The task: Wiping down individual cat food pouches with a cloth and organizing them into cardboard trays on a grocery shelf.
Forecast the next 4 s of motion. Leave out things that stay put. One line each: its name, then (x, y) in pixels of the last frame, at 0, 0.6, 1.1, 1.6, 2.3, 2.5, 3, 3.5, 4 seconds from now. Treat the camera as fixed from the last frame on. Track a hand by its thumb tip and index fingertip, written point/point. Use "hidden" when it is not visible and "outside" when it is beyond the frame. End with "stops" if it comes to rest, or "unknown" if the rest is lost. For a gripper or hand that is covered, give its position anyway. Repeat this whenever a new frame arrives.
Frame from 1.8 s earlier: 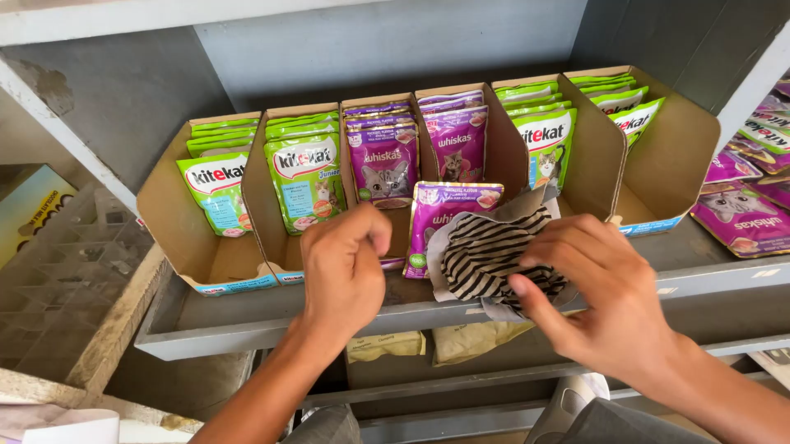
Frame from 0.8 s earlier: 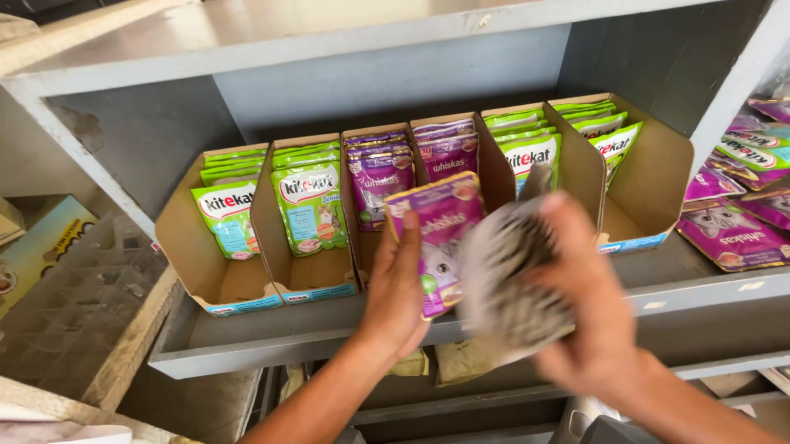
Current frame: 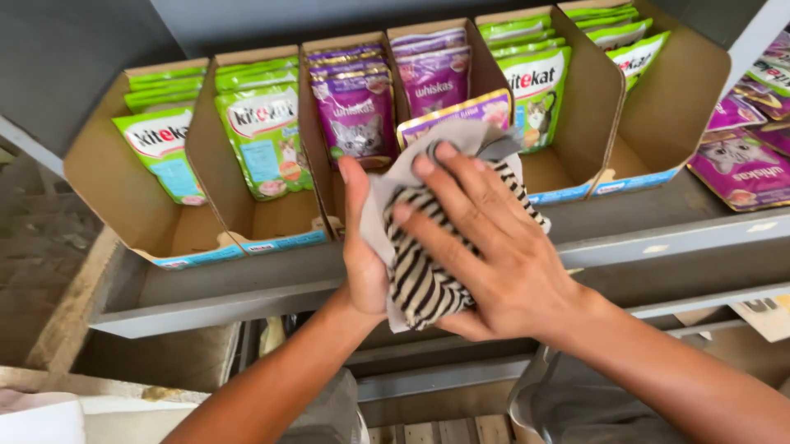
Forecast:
black-and-white striped cloth: (438, 241) (435, 204) (450, 182) (431, 235) (453, 236) (451, 192) (433, 235) (443, 184) (422, 145)
purple Whiskas pouch: (454, 154) (436, 189) (421, 218) (432, 149) (459, 144) (411, 193) (440, 150) (402, 185) (380, 92)
left hand: (341, 172)/(451, 158) (342, 175)/(438, 148) (334, 175)/(447, 157) (333, 168)/(447, 156) (351, 168)/(462, 163) (344, 170)/(454, 148) (347, 170)/(447, 163) (338, 166)/(446, 138) (322, 115)/(426, 81)
right hand: (413, 300)/(400, 209) (411, 276)/(411, 168) (458, 248)/(437, 144) (427, 303)/(388, 213) (444, 301)/(414, 203) (462, 251)/(452, 145) (433, 306)/(402, 210) (454, 243)/(443, 136) (433, 208)/(415, 96)

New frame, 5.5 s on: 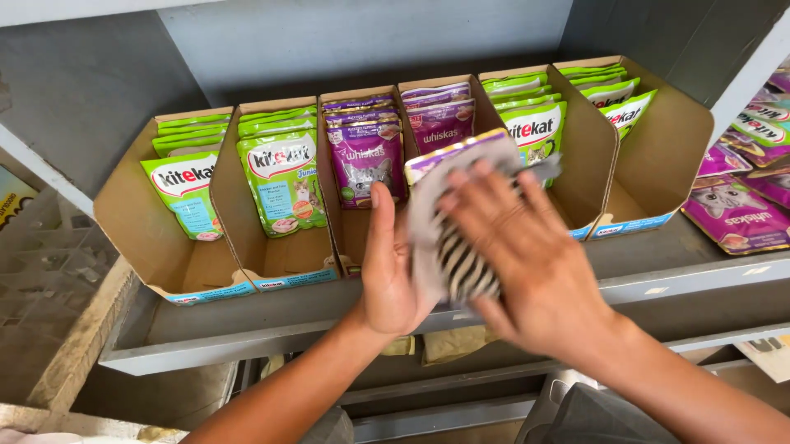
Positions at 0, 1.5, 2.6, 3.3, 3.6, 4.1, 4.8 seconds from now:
black-and-white striped cloth: (467, 224) (478, 261) (485, 267) (535, 229) (612, 202) (469, 248) (493, 284)
purple Whiskas pouch: (459, 166) (399, 186) (427, 188) (420, 195) (462, 201) (457, 180) (440, 281)
left hand: (374, 193)/(467, 169) (359, 179)/(431, 140) (401, 177)/(459, 162) (417, 204)/(422, 174) (453, 211)/(466, 196) (369, 217)/(457, 198) (351, 298)/(484, 257)
right hand: (467, 295)/(449, 200) (475, 312)/(444, 236) (489, 294)/(453, 242) (543, 217)/(553, 258) (657, 180)/(630, 216) (428, 312)/(419, 226) (461, 334)/(473, 245)

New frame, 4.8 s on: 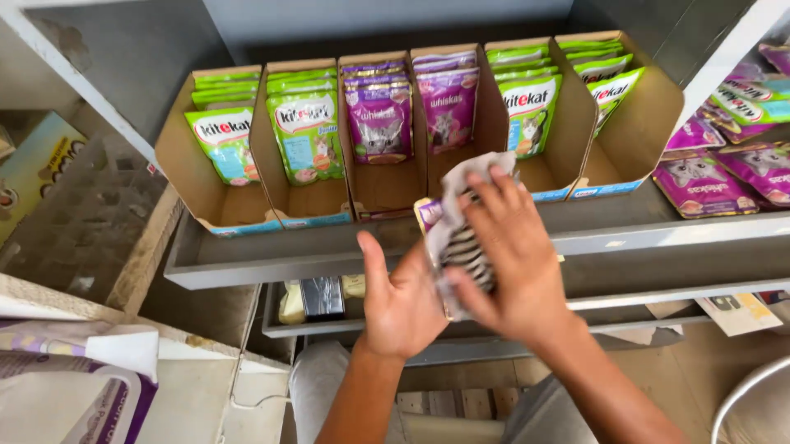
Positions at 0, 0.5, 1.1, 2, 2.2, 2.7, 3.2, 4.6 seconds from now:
black-and-white striped cloth: (472, 232) (462, 247) (452, 240) (487, 221) (545, 168) (462, 195) (464, 229) (468, 222)
purple Whiskas pouch: (432, 228) (421, 226) (407, 223) (430, 167) (408, 164) (413, 156) (422, 176) (412, 119)
left hand: (360, 238)/(469, 210) (336, 261)/(431, 243) (328, 247)/(433, 217) (387, 152)/(412, 131) (357, 157)/(389, 124) (356, 179)/(439, 161) (364, 179)/(440, 138) (380, 81)/(405, 78)
right hand: (444, 269)/(459, 200) (405, 299)/(405, 232) (406, 278)/(413, 210) (477, 176)/(475, 185) (544, 158)/(588, 106) (424, 231)/(416, 165) (457, 231)/(457, 169) (449, 236)/(444, 167)

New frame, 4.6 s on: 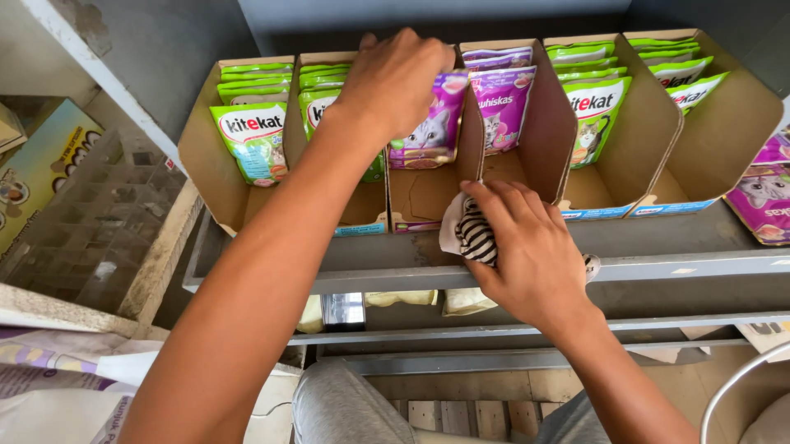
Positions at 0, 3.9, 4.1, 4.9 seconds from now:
black-and-white striped cloth: (484, 232) (511, 259) stops
left hand: (407, 87)/(433, 84) outside outside outside

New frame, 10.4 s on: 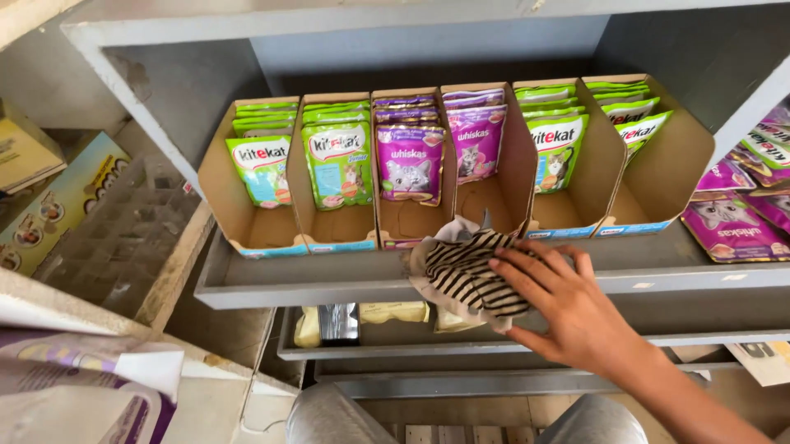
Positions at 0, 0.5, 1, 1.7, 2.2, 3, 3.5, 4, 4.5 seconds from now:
black-and-white striped cloth: (472, 274) (669, 338) outside outside outside (773, 362) (512, 349) (499, 360) (489, 341)
purple Whiskas pouch: (776, 212) (776, 212) (776, 212) (776, 212) (773, 233) (600, 275) hidden hidden hidden
right hand: (505, 330)/(492, 257) (652, 295)/(658, 260) outside outside outside outside (508, 434)/(508, 378) (473, 436)/(476, 362) (472, 387)/(492, 305)

